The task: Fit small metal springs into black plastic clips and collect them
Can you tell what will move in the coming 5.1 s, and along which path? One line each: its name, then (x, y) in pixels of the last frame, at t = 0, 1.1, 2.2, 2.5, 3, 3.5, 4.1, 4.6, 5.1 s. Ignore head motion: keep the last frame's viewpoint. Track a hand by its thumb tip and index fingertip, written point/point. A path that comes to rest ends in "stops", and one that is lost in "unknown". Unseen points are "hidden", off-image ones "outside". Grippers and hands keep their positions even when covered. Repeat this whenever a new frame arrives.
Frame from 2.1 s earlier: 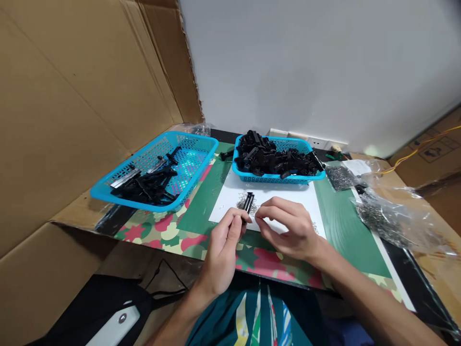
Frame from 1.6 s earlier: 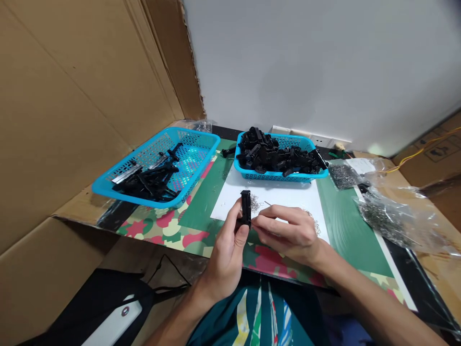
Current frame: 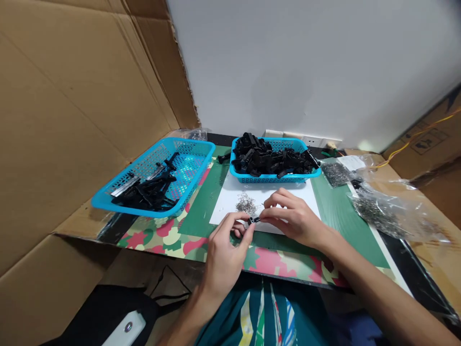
black plastic clip: (253, 220) (261, 222) (259, 211) hidden hidden hidden hidden hidden hidden
black plastic clip: hidden hidden hidden hidden hidden hidden hidden (126, 154) (243, 201)
thin metal pick tool: hidden (271, 197) (286, 185) (300, 187) (302, 186) hidden hidden hidden hidden
left hand: (251, 225)/(249, 222) (258, 226)/(261, 220) (250, 216)/(251, 213) (228, 137)/(230, 141) (240, 124)/(235, 122) (187, 153)/(182, 154) (170, 182)/(153, 182) (125, 147)/(125, 153) (235, 210)/(231, 201)
right hand: (264, 215)/(259, 216) (262, 212)/(264, 214) (276, 194)/(273, 190) (305, 193)/(295, 191) (308, 194)/(299, 188) (300, 201)/(300, 204) (305, 197)/(305, 203) (309, 197)/(305, 199) (292, 209)/(290, 212)

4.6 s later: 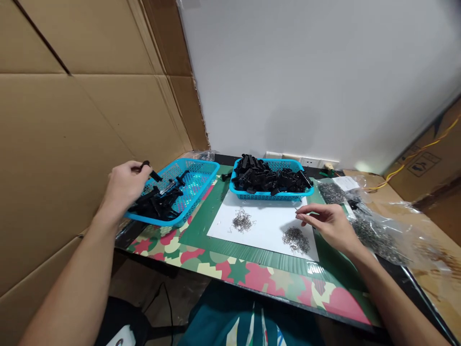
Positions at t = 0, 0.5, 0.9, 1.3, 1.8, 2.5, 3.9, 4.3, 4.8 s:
black plastic clip: (151, 172) (235, 213) (249, 213) (254, 222) (262, 222) (264, 236) stops
left hand: (151, 167)/(150, 171) (227, 221)/(226, 213) (245, 219)/(250, 215) (262, 222)/(263, 228) (259, 226)/(260, 213) (270, 242)/(271, 234) stops
right hand: (298, 215)/(297, 216) (281, 225)/(280, 228) (269, 215)/(266, 213) (263, 225)/(261, 218) (271, 220)/(275, 226) (274, 228)/(277, 234) (303, 211)/(304, 214) (272, 209)/(276, 210) (269, 209)/(275, 212)

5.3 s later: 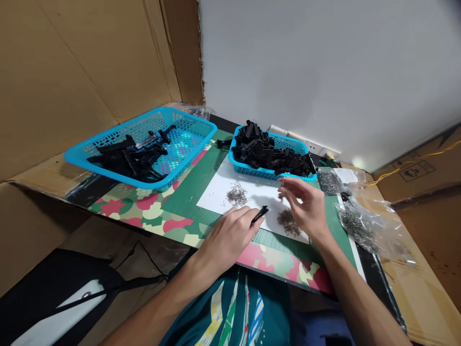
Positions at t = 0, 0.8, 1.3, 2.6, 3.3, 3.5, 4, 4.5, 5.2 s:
black plastic clip: (259, 215) (230, 183) (235, 187) (248, 195) (252, 197) (252, 200) (250, 207) (259, 207) (261, 209)
left hand: (261, 218)/(265, 214) (232, 196)/(241, 195) (242, 200)/(248, 201) (245, 210)/(249, 190) (247, 209)/(255, 194) (242, 201)/(252, 200) (248, 210)/(249, 206) (249, 213)/(252, 212) (250, 216)/(253, 216)
right hand: (279, 188)/(277, 185) (249, 197)/(248, 198) (250, 198)/(254, 203) (255, 209)/(249, 216) (254, 212)/(246, 214) (260, 205)/(249, 209) (261, 204)/(253, 208) (284, 195)/(282, 195) (269, 193)/(264, 192)

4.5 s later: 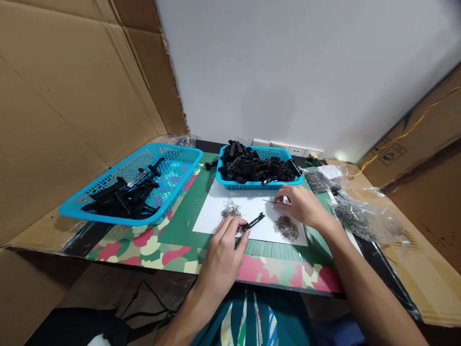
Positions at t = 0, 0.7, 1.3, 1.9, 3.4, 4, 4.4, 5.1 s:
black plastic clip: (253, 222) (254, 224) (249, 228) (246, 215) (223, 153) stops
black plastic clip: hidden hidden hidden hidden hidden hidden (145, 164) (187, 173)
thin metal pick tool: hidden (259, 199) (253, 207) (260, 193) (261, 219) stops
left hand: (245, 230)/(248, 228) (247, 232)/(250, 232) (248, 232)/(250, 234) (238, 221)/(237, 219) (223, 149)/(218, 143) (161, 164)/(155, 159) (151, 171)/(147, 169) (185, 178)/(193, 171)
right hand: (277, 204)/(276, 204) (259, 207)/(255, 207) (249, 219)/(251, 224) (264, 203)/(256, 200) (256, 217)/(260, 220) (256, 219)/(265, 224) (268, 204)/(275, 213) (286, 208)/(286, 213)

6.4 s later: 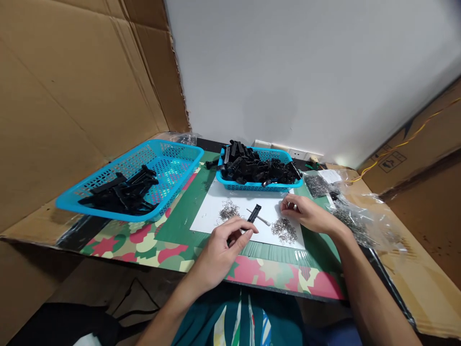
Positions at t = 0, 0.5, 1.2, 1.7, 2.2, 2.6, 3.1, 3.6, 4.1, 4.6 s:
black plastic clip: (253, 216) (253, 216) (252, 218) (252, 218) (250, 213) (245, 213) (243, 211) (242, 210) (242, 212) (252, 235)
left hand: (254, 231)/(257, 235) (254, 231)/(257, 235) (253, 232)/(256, 237) (253, 231)/(257, 236) (254, 228)/(258, 231) (250, 225)/(251, 233) (245, 221)/(246, 237) (246, 221)/(249, 233) (247, 223)/(244, 235) (249, 242)/(256, 230)
right hand: (284, 210)/(284, 214) (282, 213)/(284, 219) (282, 206)/(285, 212) (281, 211)/(283, 215) (262, 213)/(268, 218) (250, 223)/(249, 227) (253, 227)/(241, 225) (255, 222)/(249, 225) (249, 225)/(247, 232) (266, 215)/(271, 221)

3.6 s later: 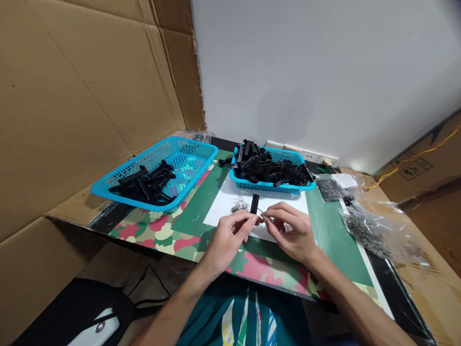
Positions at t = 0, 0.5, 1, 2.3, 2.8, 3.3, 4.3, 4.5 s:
black plastic clip: (254, 207) (253, 208) (262, 232) (260, 233) (259, 230) (258, 220) (256, 216) (252, 210)
left hand: (258, 217)/(260, 229) (258, 219)/(255, 231) (258, 238)/(265, 227) (257, 241)/(265, 241) (255, 236)/(265, 230) (252, 229)/(257, 219) (252, 226)/(255, 216) (250, 224)/(253, 211)
right hand: (266, 218)/(260, 221) (260, 222)/(258, 227) (277, 213)/(281, 220) (269, 223)/(270, 230) (269, 219)/(267, 226) (269, 210)/(267, 215) (273, 207)/(273, 213) (270, 211)/(272, 217)

